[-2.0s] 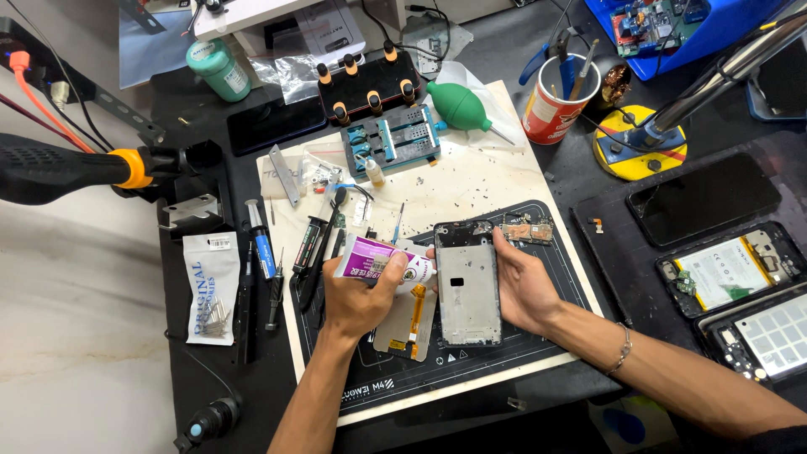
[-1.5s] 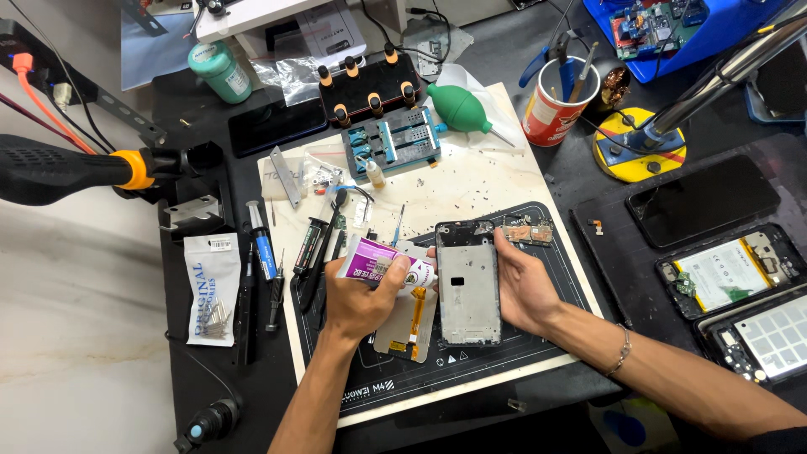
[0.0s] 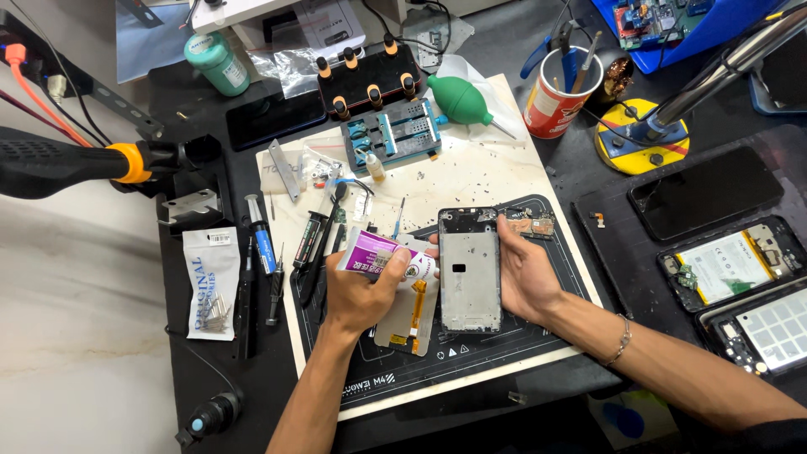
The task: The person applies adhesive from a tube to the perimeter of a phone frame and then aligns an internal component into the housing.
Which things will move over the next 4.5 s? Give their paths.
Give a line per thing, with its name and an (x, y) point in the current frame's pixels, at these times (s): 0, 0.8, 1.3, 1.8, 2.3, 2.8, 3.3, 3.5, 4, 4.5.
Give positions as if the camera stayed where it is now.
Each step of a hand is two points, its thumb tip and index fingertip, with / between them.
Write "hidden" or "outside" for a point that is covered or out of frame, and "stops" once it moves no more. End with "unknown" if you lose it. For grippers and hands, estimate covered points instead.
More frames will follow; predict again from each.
left hand: (403, 252)/(403, 253) (401, 252)/(401, 251) (404, 253)/(405, 256) (404, 254)/(405, 259) (406, 257)/(407, 262) (407, 258)/(406, 261) (406, 259)/(407, 262) (407, 260)/(408, 263) stops
right hand: (501, 211)/(443, 222) (503, 212)/(446, 221) (505, 210)/(446, 220) (504, 211)/(445, 219) (505, 210)/(446, 219) (507, 208)/(448, 217) (509, 205)/(450, 214) (510, 205)/(450, 212) stops

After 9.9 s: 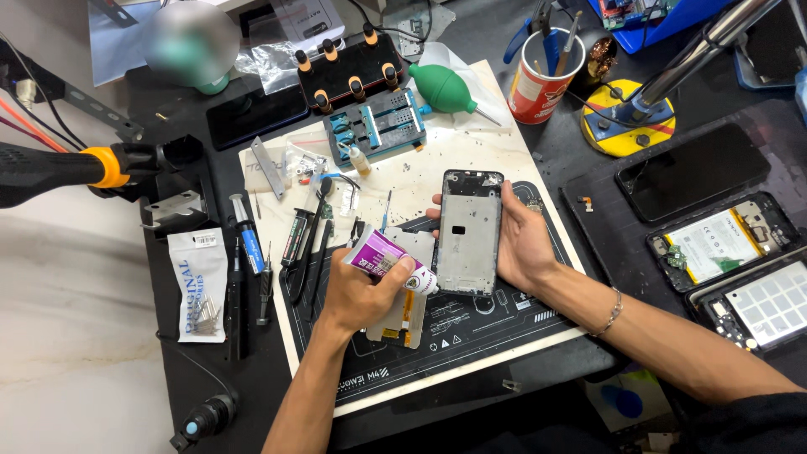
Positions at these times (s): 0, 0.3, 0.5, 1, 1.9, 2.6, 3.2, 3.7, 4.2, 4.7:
purple and white adhesive tube: (391, 261) (392, 261) (396, 263) (396, 263) (388, 259) (347, 248) (355, 284) (360, 284) (357, 266) (378, 259)
black phone frame with silver plate: (469, 232) (469, 232) (469, 231) (469, 231) (469, 231) (489, 212) (509, 212) (485, 216) (479, 206) (501, 224)
left hand: (410, 260)/(409, 263) (411, 259)/(410, 264) (413, 263)/(410, 267) (413, 261)/(411, 265) (405, 255)/(406, 257) (318, 236)/(361, 241) (339, 262)/(363, 285) (338, 266)/(377, 288) (339, 249)/(367, 262) (360, 248)/(387, 257)
right hand: (508, 176)/(445, 185) (509, 178)/(447, 185) (508, 177)/(446, 185) (508, 178)/(446, 184) (508, 176)/(447, 182) (560, 159)/(481, 147) (603, 177)/(519, 145) (550, 190)/(495, 158) (524, 199)/(490, 191) (517, 243)/(497, 234)

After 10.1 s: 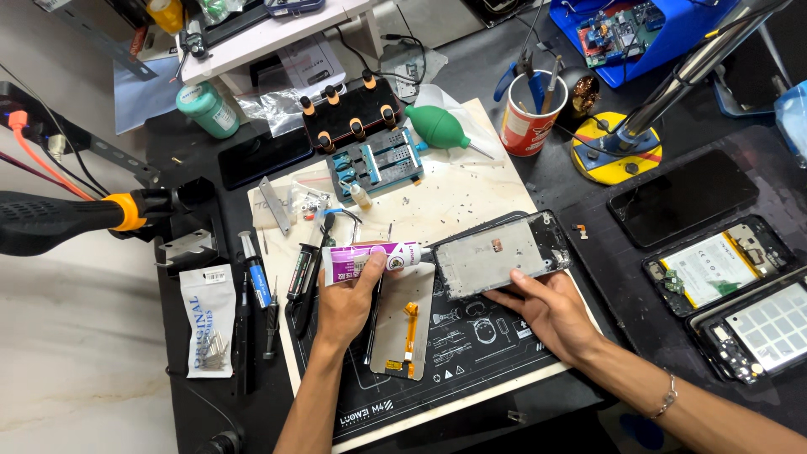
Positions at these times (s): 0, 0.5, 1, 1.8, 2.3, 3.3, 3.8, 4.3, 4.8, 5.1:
purple and white adhesive tube: (373, 260) (374, 263) (376, 265) (380, 270) stops
left hand: (381, 257)/(387, 249) (381, 258)/(389, 254) (383, 261)/(393, 263) (387, 265)/(397, 267) stops

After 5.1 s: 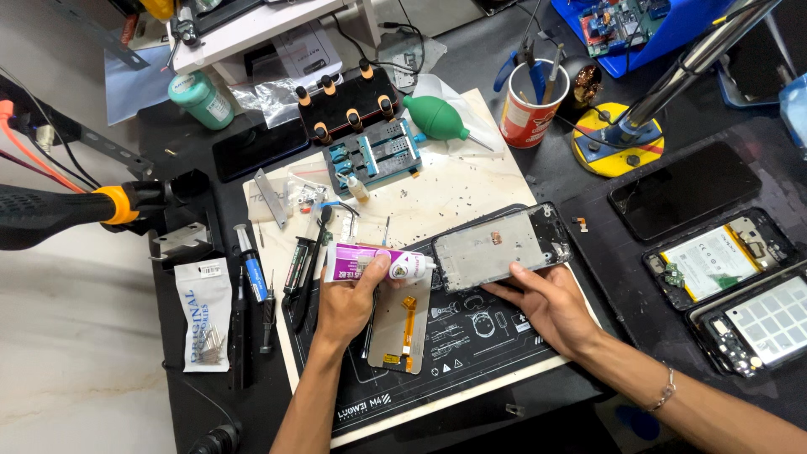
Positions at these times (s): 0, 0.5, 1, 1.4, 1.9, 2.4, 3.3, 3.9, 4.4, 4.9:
left hand: (385, 259)/(394, 258) (384, 259)/(392, 258) (385, 264)/(395, 262) (388, 266)/(400, 270) (388, 266)/(397, 268) (393, 271)/(401, 271) stops

